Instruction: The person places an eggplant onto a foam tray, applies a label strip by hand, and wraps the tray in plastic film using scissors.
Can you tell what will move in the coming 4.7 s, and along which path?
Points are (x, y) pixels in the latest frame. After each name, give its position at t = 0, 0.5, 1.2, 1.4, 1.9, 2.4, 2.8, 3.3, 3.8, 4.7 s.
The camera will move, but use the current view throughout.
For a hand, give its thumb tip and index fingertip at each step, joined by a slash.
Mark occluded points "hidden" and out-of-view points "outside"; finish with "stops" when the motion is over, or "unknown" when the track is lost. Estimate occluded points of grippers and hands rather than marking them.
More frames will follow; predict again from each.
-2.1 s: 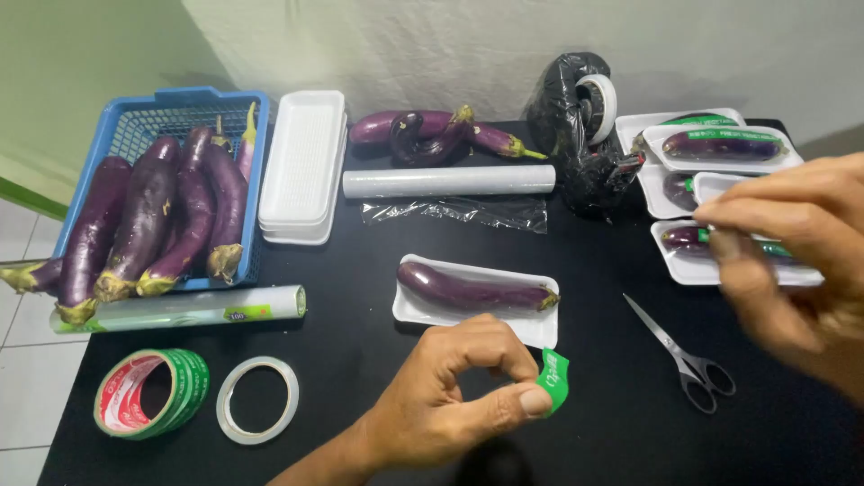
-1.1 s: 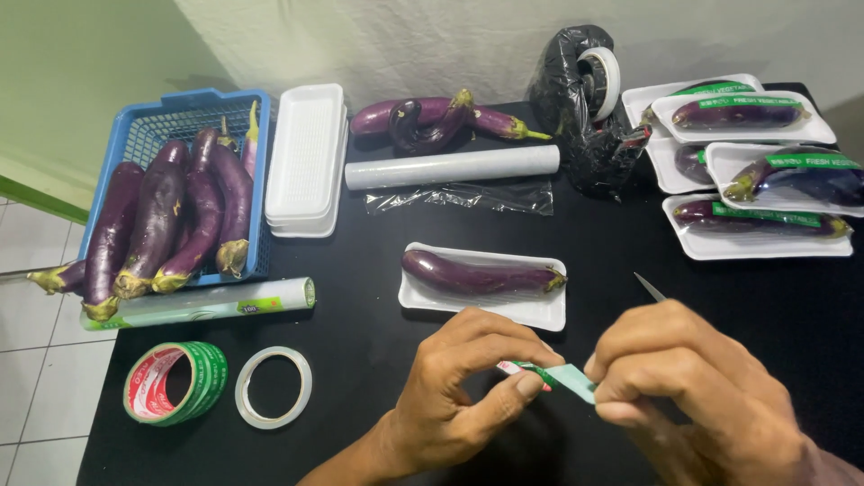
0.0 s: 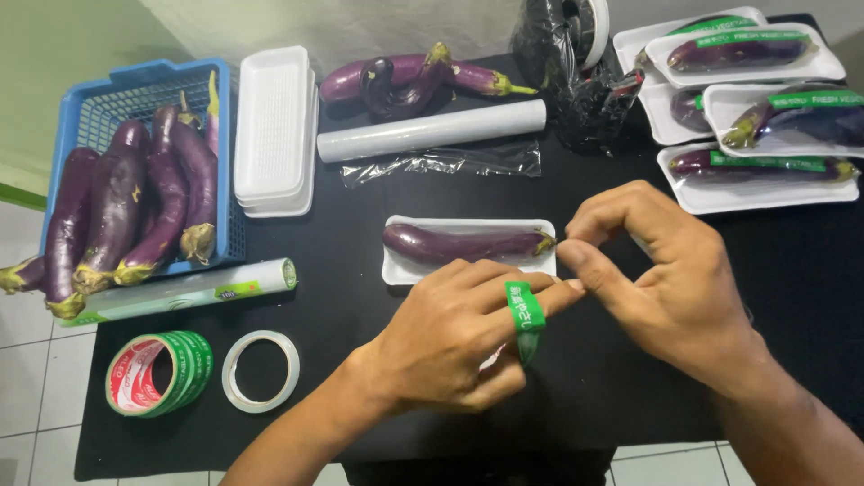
green printed tape roll: (516, 348) (511, 367) (479, 344) (481, 343) (480, 344) (472, 342) (466, 343) stops
black-handled scissors: (689, 288) (689, 288) (689, 288) (689, 288) (689, 288) (689, 288) (723, 311) (642, 358) (544, 325) (556, 332)
left hand: (515, 354)/(576, 289) (511, 355)/(543, 226) (484, 362)/(471, 192) (486, 357)/(473, 197) (478, 364)/(495, 218) (456, 354)/(494, 209) (452, 361)/(504, 215) (445, 364)/(519, 224) (435, 353)/(521, 240) (435, 354)/(522, 234)
right hand: (568, 245)/(578, 248) (504, 321)/(480, 311) (482, 371)/(469, 367) (485, 366)/(472, 361) (487, 369)/(480, 373) (701, 310)/(715, 280) (744, 346)/(743, 307) (680, 401)/(651, 344) (603, 352)/(559, 317) (614, 389)/(558, 304)

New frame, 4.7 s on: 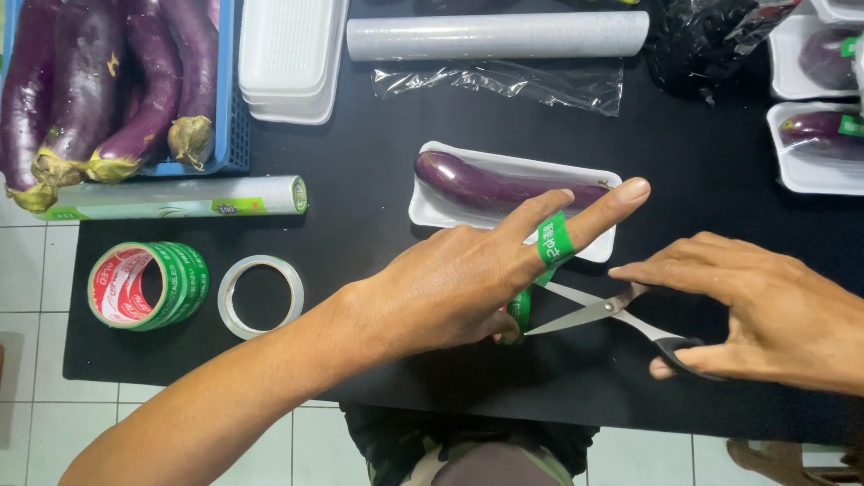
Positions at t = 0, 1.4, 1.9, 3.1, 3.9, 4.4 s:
green printed tape roll: (516, 319) (742, 257) stops
green FRESH VEGETABLES label strip: (553, 243) (532, 260) (536, 260) (583, 277) (522, 189) (522, 192)
black-handled scissors: (614, 308) (816, 298) stops
left hand: (473, 314)/(629, 189) (458, 290)/(565, 164) (539, 282)/(508, 162) (485, 245)/(492, 248) (456, 176)/(466, 150) (458, 177)/(467, 142)
right hand: (657, 373)/(612, 273) (580, 282)/(528, 261) (612, 298)/(581, 332) (704, 288)/(674, 336) (583, 189)/(596, 227) (587, 190)/(595, 218)

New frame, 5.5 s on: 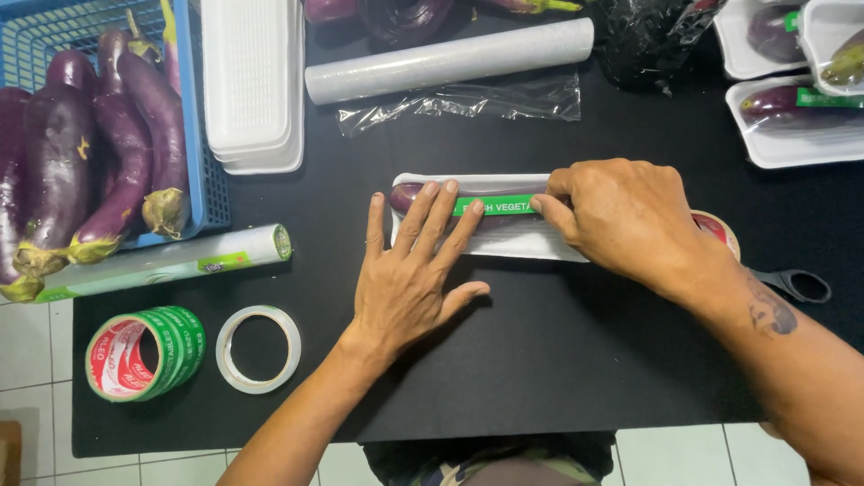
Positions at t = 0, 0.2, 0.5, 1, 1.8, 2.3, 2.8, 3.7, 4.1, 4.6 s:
green FRESH VEGETABLES label strip: (497, 205) (492, 204) (493, 212) (493, 208) (501, 208) (487, 213) (492, 206) (822, 220) outside outside
wrapped foam tray with eggplant: (489, 216) (487, 215) (485, 218) (486, 217) (489, 218) (486, 222) (487, 218) (763, 219) (839, 212) (818, 202)
left hand: (495, 288)/(484, 205) (508, 281)/(490, 197) (535, 286)/(492, 209) (533, 278)/(523, 197) (532, 283)/(499, 201) (478, 298)/(455, 215) (455, 291)/(430, 212) (425, 263)/(406, 195) (427, 257)/(419, 205) (433, 259)/(420, 207)
right hand: (543, 195)/(562, 212) (541, 194)/(558, 210) (536, 206)/(568, 217) (536, 200)/(566, 211) (537, 185)/(601, 213) (534, 226)/(521, 180) (551, 261)/(549, 206) (814, 273)/(801, 163) outside outside

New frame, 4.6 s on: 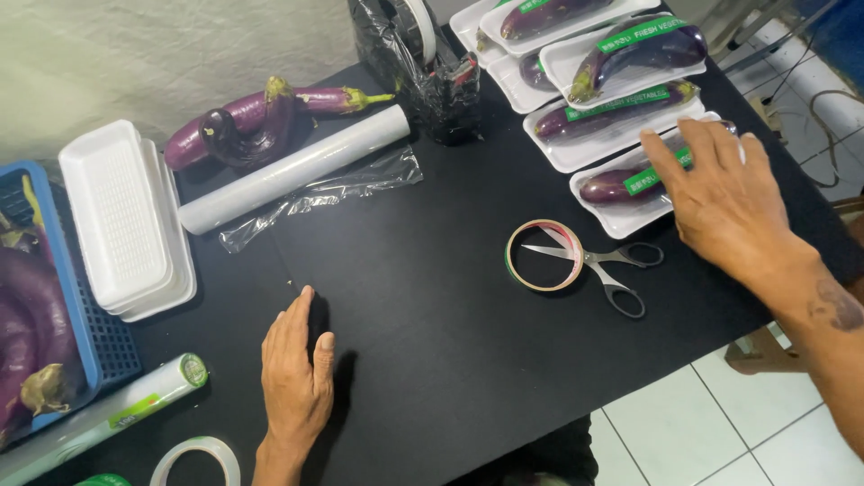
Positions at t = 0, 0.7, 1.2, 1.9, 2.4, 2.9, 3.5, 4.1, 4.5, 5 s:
black-handled scissors: (594, 262) (575, 264) (610, 341) (599, 283) stops
white roll of plastic film: (294, 170) (294, 170) (294, 170) (294, 170) (335, 290) (409, 402) (412, 406) (412, 411) (406, 399) (392, 361)
left hand: (326, 337)/(306, 293) (489, 335)/(496, 296) (333, 272)/(326, 260) (230, 238)/(234, 245) (251, 383)/(267, 401) outside outside outside outside/(500, 441) outside/(517, 435)
right hand: (692, 193)/(651, 133) (589, 276)/(586, 262) (489, 255)/(481, 239) (411, 157)/(424, 160) (488, 279)/(495, 287) (569, 414)/(561, 415) (565, 433)/(569, 431) (544, 485)/(533, 465) (419, 476)/(406, 401) (370, 385)/(368, 311)

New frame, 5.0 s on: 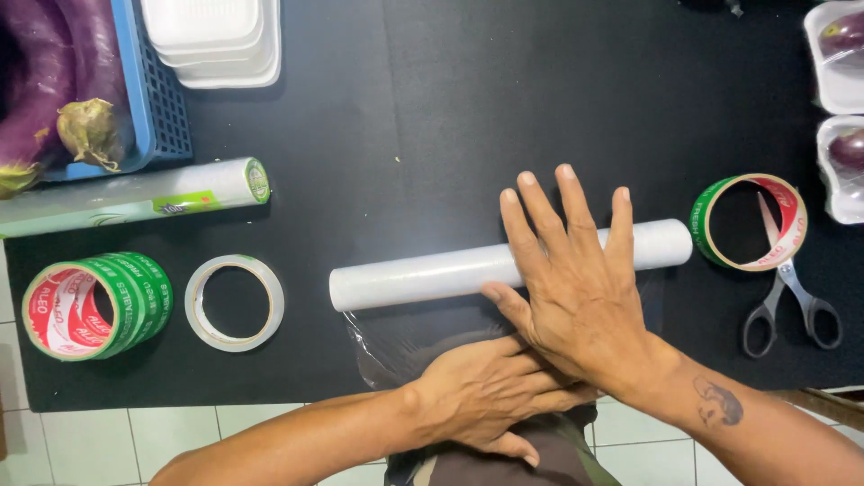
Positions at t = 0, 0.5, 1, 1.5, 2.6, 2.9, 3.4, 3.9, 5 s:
white roll of plastic film: (510, 266) (504, 220) (502, 224) (495, 184) (491, 123) (486, 71) (484, 32) (485, 33) outside
left hand: (536, 467)/(601, 388) (533, 467)/(607, 389) (533, 372)/(566, 289) (526, 371)/(530, 297) (521, 298)/(534, 199) (521, 294)/(550, 202) (528, 280)/(555, 167) (506, 208)/(509, 124) (517, 207)/(536, 95)
right hand: (480, 284)/(506, 197) (476, 172)/(502, 93) (477, 184)/(497, 111) (457, 216)/(493, 123) (480, 178)/(508, 91) (460, 57)/outside outside (456, 8)/outside outside

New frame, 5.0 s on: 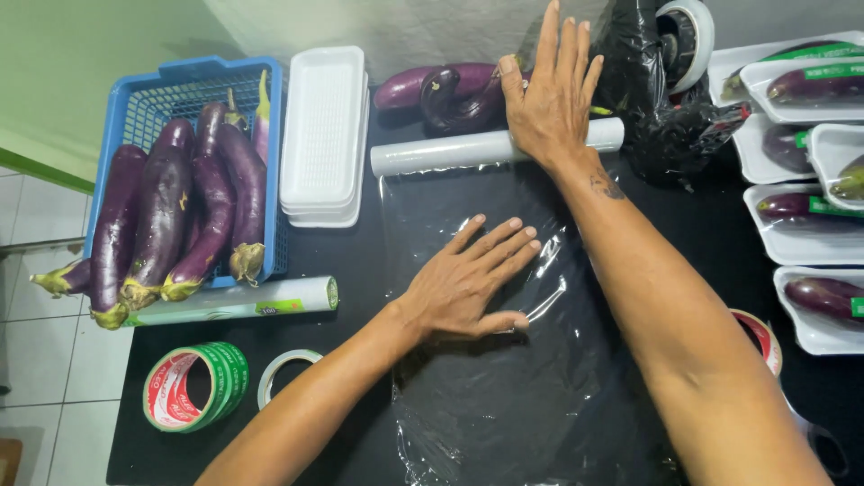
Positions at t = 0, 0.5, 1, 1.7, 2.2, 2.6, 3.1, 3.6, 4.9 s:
left hand: (529, 324)/(540, 243) (517, 259)/(516, 190) (514, 248)/(501, 187) (501, 234)/(448, 174) (508, 238)/(448, 173) (490, 232)/(439, 188) (506, 343)/(469, 266) (487, 391)/(454, 309) (463, 349)/(447, 295)
right hand: (507, 59)/(557, 8) (506, 99)/(556, 40) (498, 187)/(494, 179) (511, 189)/(535, 163) (515, 187)/(561, 162) (527, 211)/(565, 173) (532, 338)/(567, 270) (556, 408)/(588, 330) (606, 340)/(612, 302)

